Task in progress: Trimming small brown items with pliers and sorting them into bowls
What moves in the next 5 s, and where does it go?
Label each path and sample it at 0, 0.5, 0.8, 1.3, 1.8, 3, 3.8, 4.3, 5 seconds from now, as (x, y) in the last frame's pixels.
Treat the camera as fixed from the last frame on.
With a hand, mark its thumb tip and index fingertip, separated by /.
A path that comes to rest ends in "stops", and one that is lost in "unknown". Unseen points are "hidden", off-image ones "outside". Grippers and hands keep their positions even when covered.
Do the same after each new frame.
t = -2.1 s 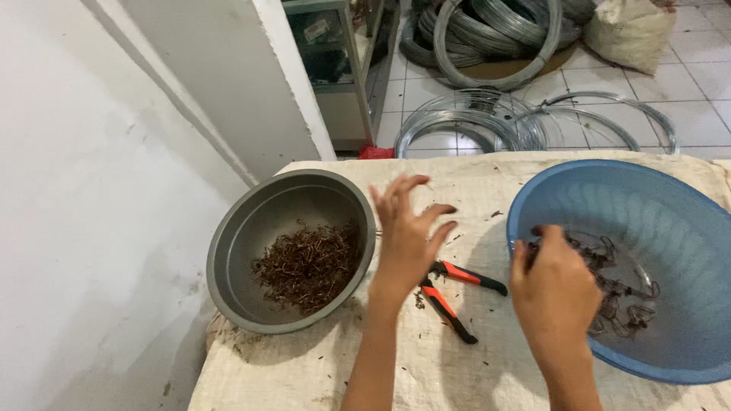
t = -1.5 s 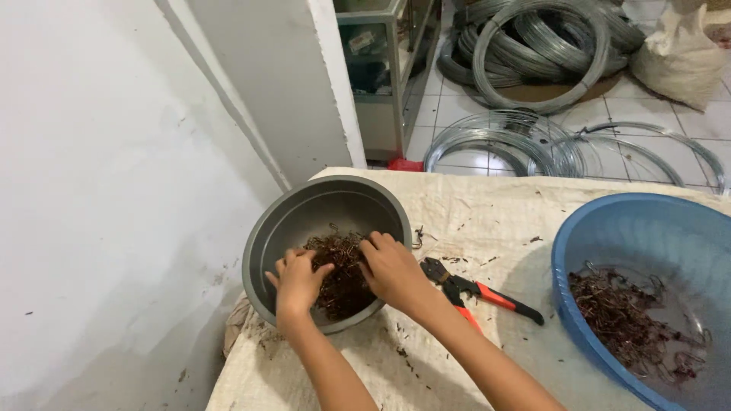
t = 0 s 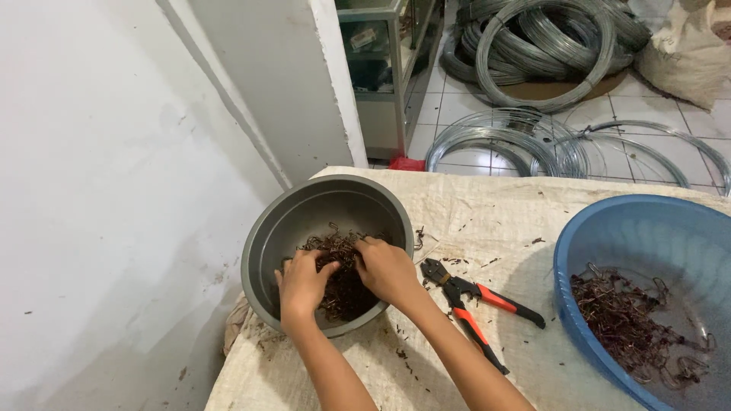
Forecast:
pliers with orange and black handles: (468, 298) (468, 298) (468, 298) (468, 298) (468, 298) (471, 302) (494, 262) (492, 278) (485, 271)
small brown bent wire piece: hidden hidden hidden (440, 245) (464, 264) (465, 239) (441, 216) (441, 215) (446, 218)
left hand: (338, 260)/(320, 253) (351, 262)/(344, 252) (359, 252)/(351, 248) (433, 241)/(429, 243) (463, 263)/(454, 259) (460, 244)/(456, 242) (441, 226)/(434, 224) (439, 219)/(433, 221) (448, 223)/(444, 221)
right hand: (357, 261)/(356, 250) (359, 266)/(355, 244) (362, 264)/(362, 246) (428, 243)/(437, 234) (467, 259)/(463, 255) (472, 326)/(485, 312) (502, 293)/(500, 290) (496, 305)/(488, 298) (484, 301)/(477, 290)

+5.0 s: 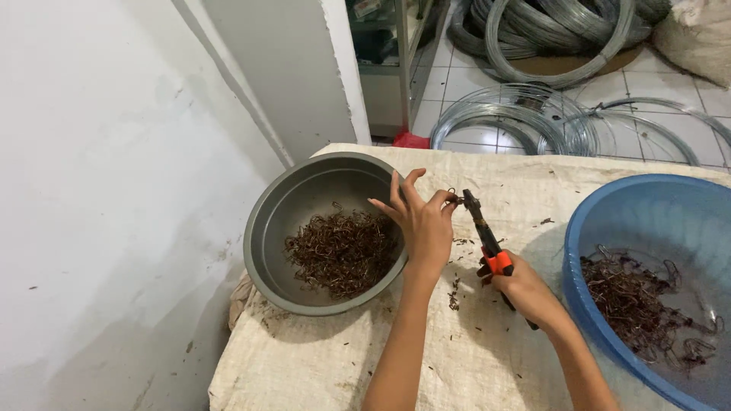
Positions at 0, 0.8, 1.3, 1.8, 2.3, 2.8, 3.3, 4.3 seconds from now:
pliers with orange and black handles: (493, 252) (499, 256) (496, 259) (494, 260) (501, 259) (499, 255) (497, 259) (485, 265)
small brown bent wire piece: (456, 198) (463, 196) (463, 200) (463, 198) (461, 201) (462, 218) (461, 214) (456, 214)
left hand: (458, 203)/(454, 201) (464, 203)/(458, 201) (463, 207)/(459, 204) (462, 207)/(459, 203) (460, 202)/(457, 205) (460, 216)/(458, 234) (458, 208)/(454, 207) (455, 204)/(450, 209)
right hand: (492, 283)/(484, 272) (501, 288)/(499, 284) (498, 289)/(490, 276) (490, 287)/(486, 272) (502, 286)/(508, 254) (504, 278)/(509, 241) (498, 280)/(501, 255) (479, 292)/(479, 281)

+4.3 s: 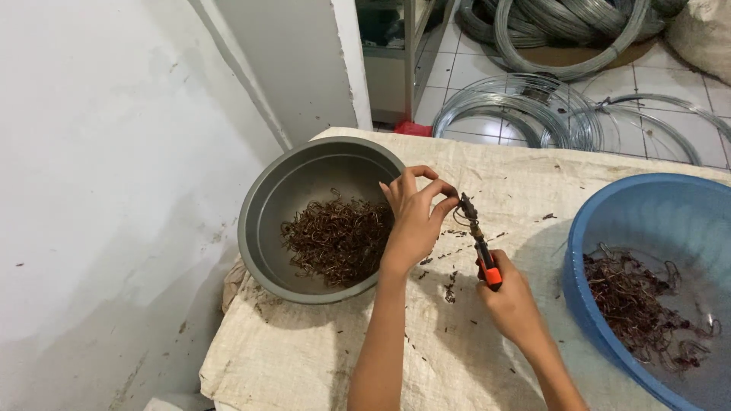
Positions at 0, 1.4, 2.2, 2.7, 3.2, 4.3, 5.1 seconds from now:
pliers with orange and black handles: (487, 260) (486, 238) (483, 265) stops
small brown bent wire piece: (460, 207) (451, 204) (501, 223) hidden hidden hidden hidden
left hand: (460, 197)/(454, 201) (453, 210)/(444, 204) (498, 229)/(487, 222) (517, 243)/(520, 205) (321, 231)/(299, 212) (337, 225)/(333, 229) (336, 232)/(327, 220)
right hand: (479, 287)/(479, 276) (488, 255)/(493, 246) (503, 229)/(503, 227) (605, 262)/(665, 246) (414, 245)/(417, 220) (360, 243)/(352, 242) (354, 227)/(344, 219)

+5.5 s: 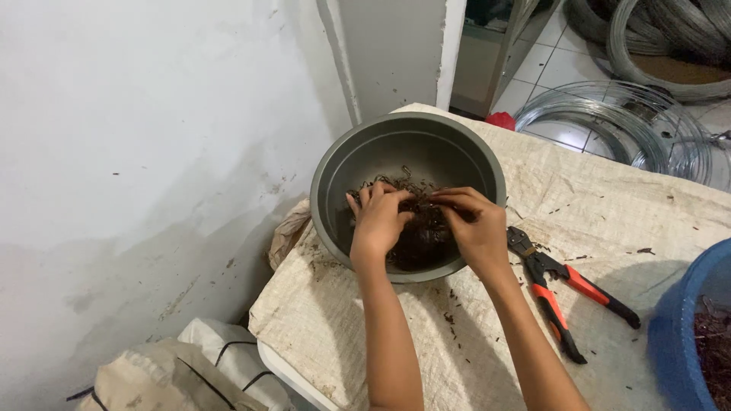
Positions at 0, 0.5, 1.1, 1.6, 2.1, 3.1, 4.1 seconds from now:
left hand: (412, 214)/(410, 199) (430, 214)/(427, 196) (413, 202)/(408, 200) (421, 203)/(411, 190) (417, 204)/(419, 200) (412, 204)/(418, 202) (412, 197)/(411, 196)
right hand: (438, 206)/(430, 201) (445, 204)/(446, 192) (441, 207)/(446, 202) (444, 202)/(448, 199) (454, 196)/(458, 193) (456, 197)/(463, 191) (457, 196)/(469, 180)

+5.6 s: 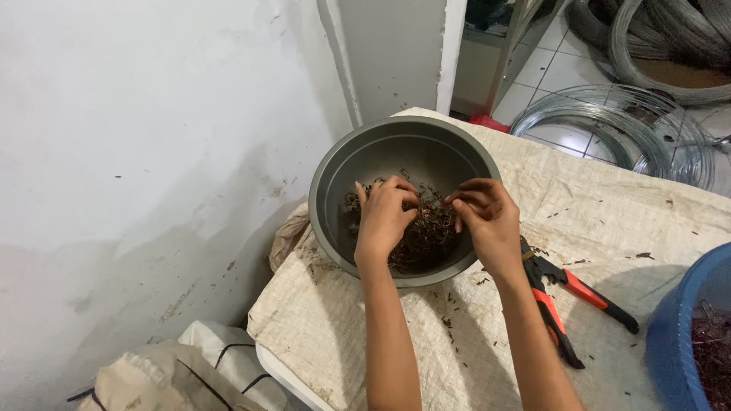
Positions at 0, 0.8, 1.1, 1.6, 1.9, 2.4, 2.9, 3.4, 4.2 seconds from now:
pliers with orange and black handles: (552, 281) (552, 281) (552, 281) (552, 281) (552, 281) (552, 281) (557, 285) (588, 276) (587, 282)
small brown bent wire piece: hidden hidden hidden (468, 203) (529, 218) (573, 237) (556, 216) (542, 205) (549, 230)
left hand: (418, 209)/(421, 206) (428, 210)/(422, 205) (417, 208)/(407, 202) (459, 208)/(454, 204) (522, 222)/(512, 218) (558, 244)/(549, 240) (551, 227)/(539, 232) (546, 209)/(531, 222) (551, 230)/(526, 246)
right hand: (454, 202)/(464, 184) (478, 191)/(495, 180) (479, 191)/(493, 182) (484, 200)/(502, 189) (550, 215)/(568, 207) (559, 263)/(589, 240) (567, 291)/(576, 289) (574, 302)/(576, 304) (575, 305)/(599, 282)

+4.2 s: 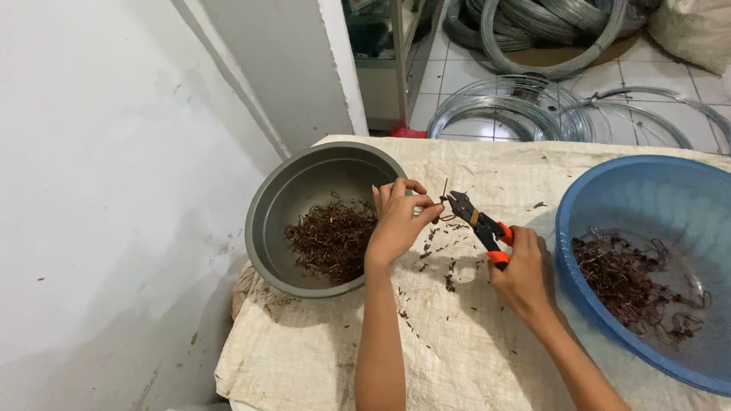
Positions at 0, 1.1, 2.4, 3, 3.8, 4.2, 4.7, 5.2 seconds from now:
pliers with orange and black handles: (493, 237) (482, 249) (475, 249) (470, 243) (475, 247) (480, 249) stops
small brown bent wire piece: (444, 203) (453, 197) (451, 194) (448, 189) (451, 193) (455, 197) stops
left hand: (444, 203)/(432, 222) (446, 196)/(439, 195) (441, 192)/(439, 191) (438, 189)/(436, 188) (442, 191)/(437, 191) (445, 194)/(441, 193) stops
right hand: (494, 260)/(505, 235) (479, 273)/(478, 256) (469, 274)/(468, 262) (465, 271)/(467, 266) (471, 277)/(471, 270) (476, 281)/(472, 270) (475, 278)/(473, 271) (474, 273)/(473, 264)

